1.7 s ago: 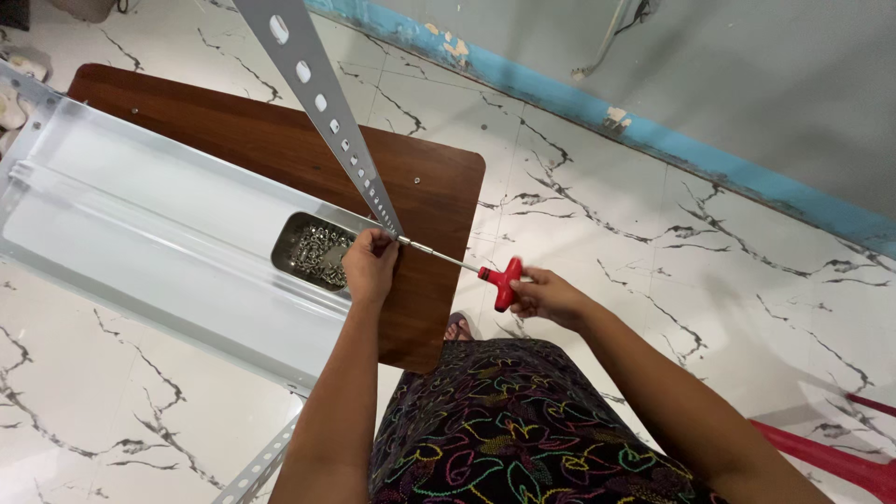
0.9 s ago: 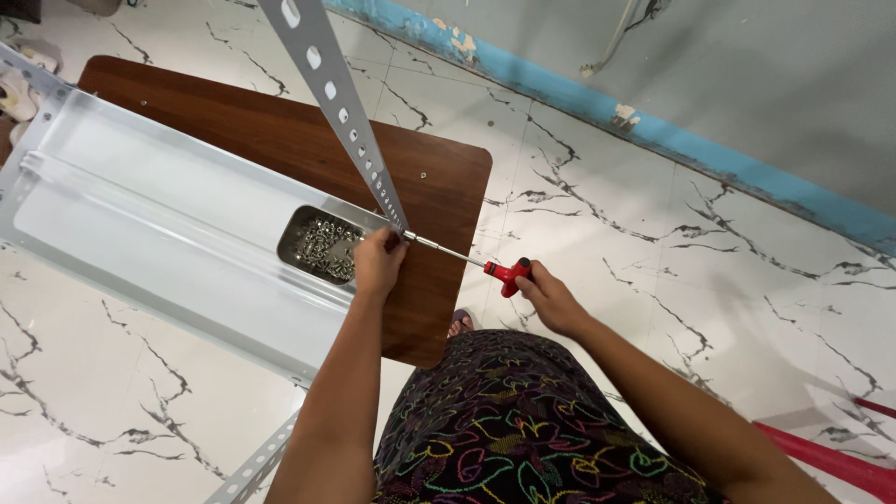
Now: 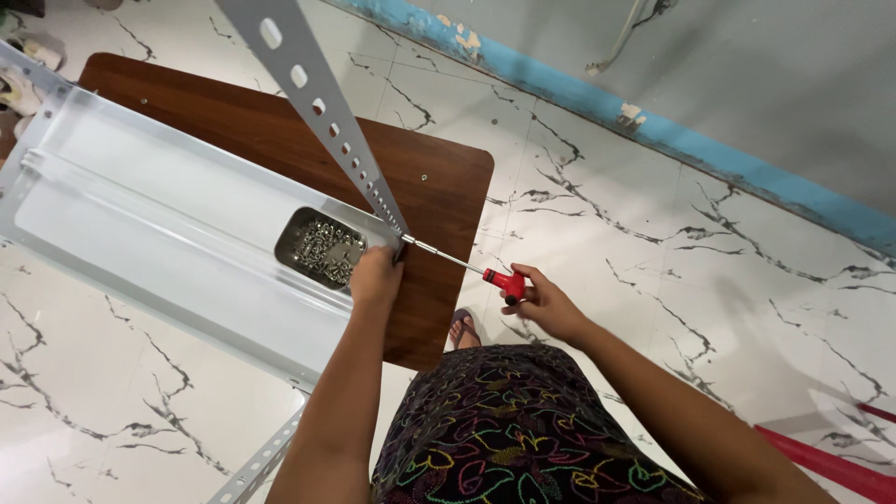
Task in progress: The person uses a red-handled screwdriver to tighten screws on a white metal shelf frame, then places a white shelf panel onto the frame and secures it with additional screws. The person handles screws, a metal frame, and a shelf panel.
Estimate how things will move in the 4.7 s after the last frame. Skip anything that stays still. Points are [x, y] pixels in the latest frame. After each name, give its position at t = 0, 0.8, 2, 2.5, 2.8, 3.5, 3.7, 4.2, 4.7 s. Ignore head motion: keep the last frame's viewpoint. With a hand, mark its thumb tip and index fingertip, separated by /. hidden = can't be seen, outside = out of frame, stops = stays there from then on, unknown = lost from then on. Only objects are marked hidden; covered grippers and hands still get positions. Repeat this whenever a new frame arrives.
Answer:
right hand: [513, 304]/[510, 264] [520, 285]/[509, 271] [516, 281]/[511, 285] [509, 311]/[507, 298] [507, 311]/[505, 298] [497, 309]/[487, 296] [502, 292]/[502, 270] [525, 279]/[518, 275] [509, 301]/[506, 282]

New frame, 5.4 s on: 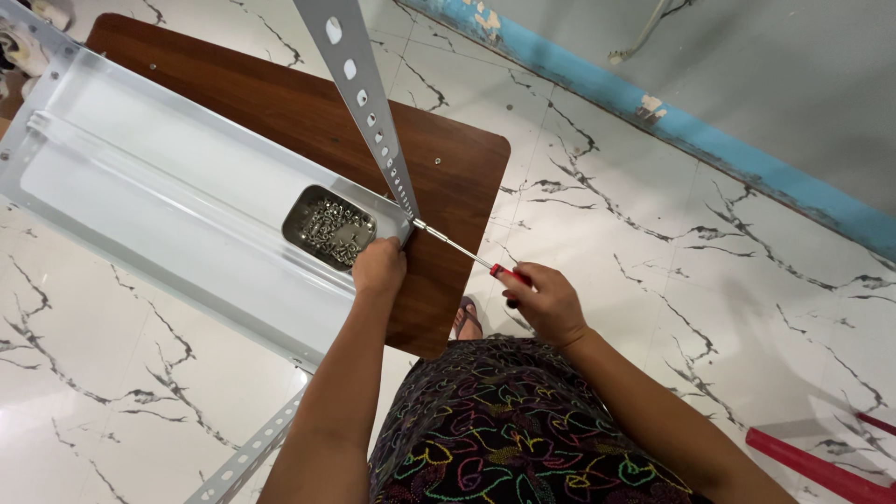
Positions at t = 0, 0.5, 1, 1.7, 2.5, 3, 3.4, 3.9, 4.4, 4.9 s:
red T-handle socket screwdriver: [489, 266] [487, 266] [508, 256] [452, 201] [439, 194] stops
left hand: [402, 253]/[397, 251] [403, 252]/[397, 250] [405, 255]/[395, 252] [342, 230]/[343, 221] [367, 235]/[368, 228] [368, 235]/[365, 231] [386, 205]/[380, 197] [348, 215]/[360, 214] [398, 220]/[396, 222] [390, 218]/[385, 219]
right hand: [504, 289]/[496, 273] [508, 279]/[511, 262] [543, 243]/[526, 258] [477, 220]/[489, 205] [530, 246]/[529, 247] [536, 247]/[532, 251] [502, 243]/[495, 240] [456, 231]/[450, 235] [517, 237]/[511, 242] [520, 243]/[513, 247]

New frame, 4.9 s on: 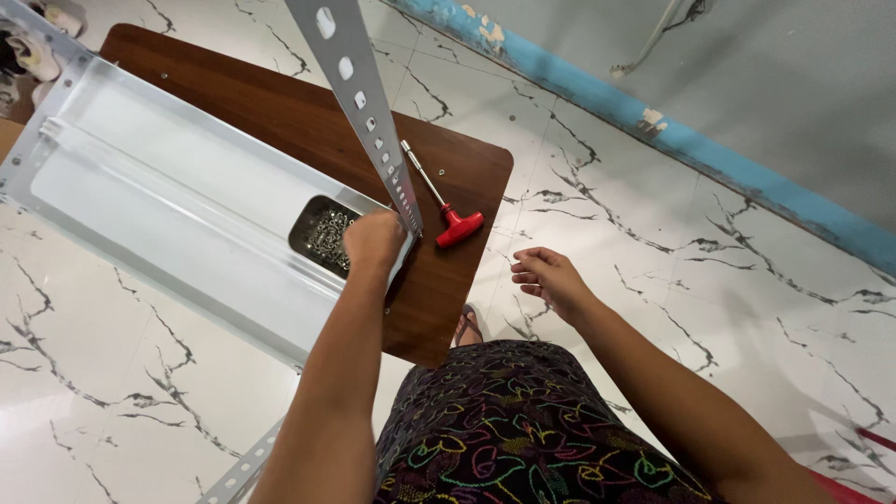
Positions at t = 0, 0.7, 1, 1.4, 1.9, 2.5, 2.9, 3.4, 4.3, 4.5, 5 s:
small metal screw: hidden [476, 280] [499, 280] [513, 299] [518, 329] [465, 296] [435, 277] [410, 259] stops
left hand: [395, 228]/[389, 229] [458, 279]/[456, 273] [393, 255]/[410, 250] [389, 248]/[393, 245] [395, 255]/[393, 246] [398, 252]/[396, 244] [403, 262]/[397, 247] [401, 266]/[390, 260] stops
right hand: [523, 255]/[516, 258] [486, 279]/[479, 280] [509, 279]/[500, 275] [523, 295]/[517, 291] [526, 328]/[523, 326] [485, 341]/[487, 336] [436, 282]/[443, 275] [411, 263]/[420, 251] [411, 259]/[418, 254] [417, 252]/[425, 253] [411, 261]/[428, 255]

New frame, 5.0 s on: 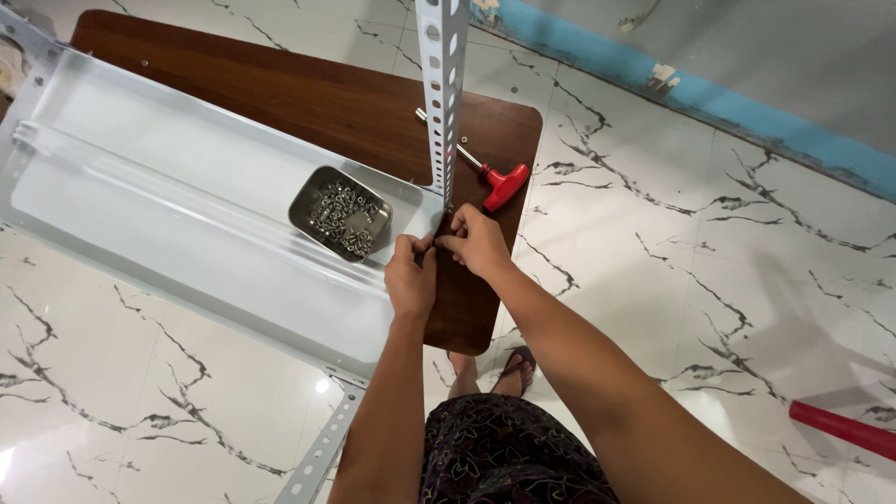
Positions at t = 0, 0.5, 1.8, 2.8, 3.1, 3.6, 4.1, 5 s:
red T-handle socket screwdriver: [480, 167] [480, 167] [534, 280] [523, 267] [523, 265] [517, 274] [515, 275] [521, 265]
right hand: [439, 240]/[457, 232] [450, 230]/[460, 226] [555, 297]/[561, 278] [554, 277]/[550, 263] [561, 270]/[550, 265] [555, 292]/[546, 281] [547, 294]/[542, 282] [559, 284]/[549, 269]

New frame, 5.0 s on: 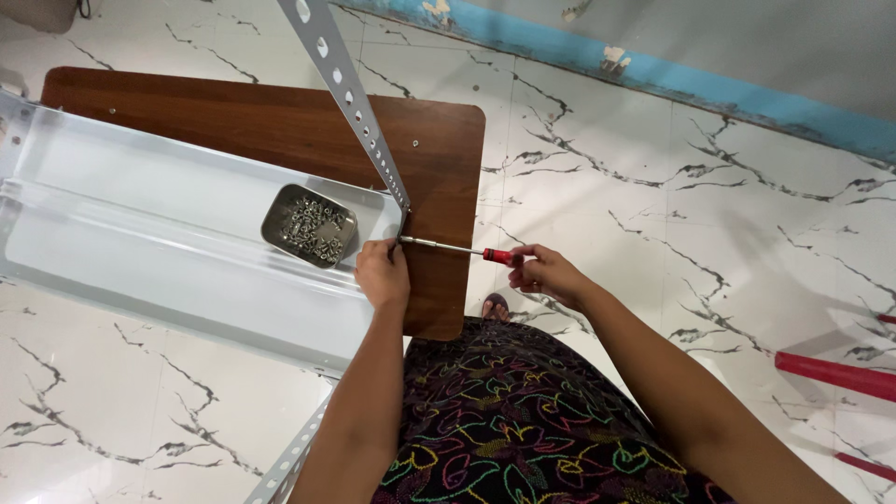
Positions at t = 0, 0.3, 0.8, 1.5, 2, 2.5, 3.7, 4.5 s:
red T-handle socket screwdriver: [480, 252] [479, 258] [479, 259] [477, 259] [475, 266] [476, 266] [475, 269] [478, 259]
right hand: [522, 266]/[513, 254] [520, 261]/[513, 259] [520, 262]/[517, 255] [517, 270]/[512, 265] [509, 282]/[502, 281] [514, 280]/[507, 276] [513, 275]/[507, 275] [517, 281]/[507, 257]

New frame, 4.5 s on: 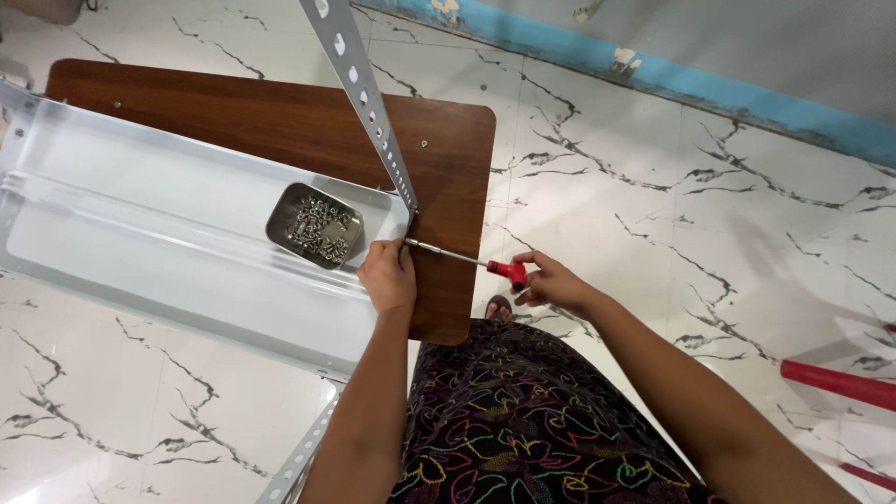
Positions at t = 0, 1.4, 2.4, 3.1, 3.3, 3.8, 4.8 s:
red T-handle socket screwdriver: [484, 265] [484, 259] [487, 263] [485, 263] [496, 262] [501, 248] [501, 243]
left hand: [405, 250]/[401, 241] [404, 250]/[403, 243] [405, 251]/[403, 242] [404, 252]/[404, 243] [408, 250]/[403, 242] [411, 214]/[408, 203] [412, 222]/[410, 212]
right hand: [524, 287]/[514, 263] [517, 258]/[513, 264] [515, 286]/[514, 257] [510, 275]/[512, 273] [520, 281]/[524, 266] [524, 270]/[531, 250] [522, 266]/[530, 244]

